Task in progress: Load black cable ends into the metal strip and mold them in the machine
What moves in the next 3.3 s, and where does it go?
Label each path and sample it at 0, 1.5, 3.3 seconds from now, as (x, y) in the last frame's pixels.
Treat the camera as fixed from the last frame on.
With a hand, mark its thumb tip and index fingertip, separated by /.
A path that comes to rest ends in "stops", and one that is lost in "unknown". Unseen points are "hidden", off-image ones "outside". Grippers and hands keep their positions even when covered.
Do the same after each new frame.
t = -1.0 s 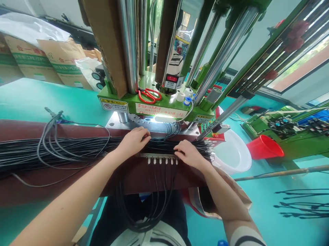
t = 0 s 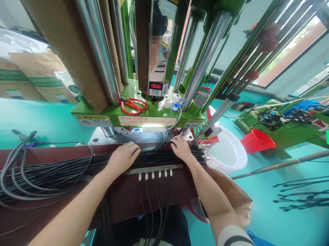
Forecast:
right hand: (172, 143)/(169, 142) (173, 144)/(169, 142) (152, 119)/(152, 119)

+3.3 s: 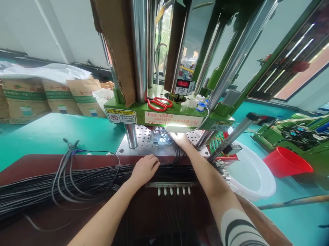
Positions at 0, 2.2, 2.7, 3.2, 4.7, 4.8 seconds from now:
metal strip fixture: (166, 131) (173, 134) (168, 134) (177, 149) hidden hidden
bunch of black cables with molded plugs: (173, 145) (170, 147) (144, 175) hidden (46, 220) (55, 225)
left hand: (159, 162)/(158, 165) (182, 149)/(182, 153) (148, 173)/(146, 187) unknown
right hand: (170, 134)/(170, 133) (186, 125)/(184, 129) (186, 134)/(186, 135) (195, 148)/(195, 149) (159, 180)/(156, 176) (155, 174)/(155, 176)

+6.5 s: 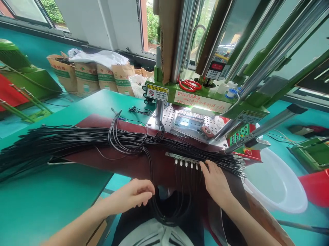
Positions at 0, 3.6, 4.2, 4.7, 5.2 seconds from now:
metal strip fixture: (184, 159) (191, 118) hidden hidden hidden
bunch of black cables with metal ends: (186, 179) (192, 133) (193, 135) (193, 138) (193, 138)
left hand: (151, 192)/(152, 196) (183, 118)/(184, 117) (187, 118)/(187, 118) (192, 121)/(191, 120) (191, 119)/(191, 118)
right hand: (211, 173)/(201, 163) (200, 121)/(199, 122) (198, 120)/(195, 119) (194, 121)/(190, 119) (195, 118)/(192, 119)

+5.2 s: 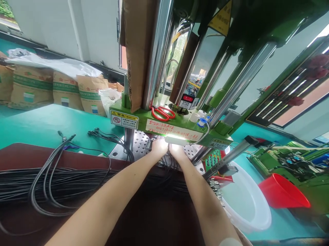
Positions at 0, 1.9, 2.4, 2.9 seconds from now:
left hand: (166, 142)/(167, 141) (154, 161)/(157, 158) outside outside/(79, 223)

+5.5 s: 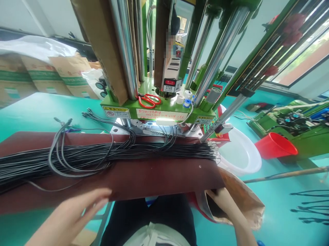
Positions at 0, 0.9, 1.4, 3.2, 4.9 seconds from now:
bunch of black cables with metal ends: hidden hidden (199, 148) (186, 165) (189, 178)
right hand: (208, 188)/(208, 184) (192, 140)/(188, 139) (190, 142)/(187, 142) (141, 198)/(128, 194) (181, 177)/(172, 176)

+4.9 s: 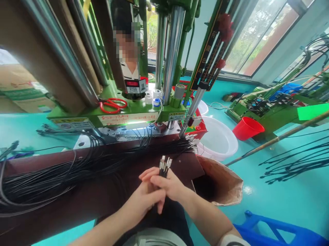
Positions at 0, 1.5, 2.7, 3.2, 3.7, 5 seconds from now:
metal strip fixture: hidden (163, 141) (170, 147) (165, 150) (165, 150) (161, 153)
bunch of black cables with metal ends: (163, 174) (149, 167) (154, 165) (159, 166) (147, 165) (142, 166)
left hand: (165, 195)/(161, 195) (155, 160)/(155, 165) (162, 158)/(164, 162) (169, 165)/(164, 168) (155, 157)/(158, 161) (146, 157)/(149, 159)
right hand: (153, 175)/(145, 177) (170, 146)/(167, 146) (177, 159)/(173, 152) (175, 161)/(170, 155) (174, 161)/(170, 155) (172, 164)/(167, 157)

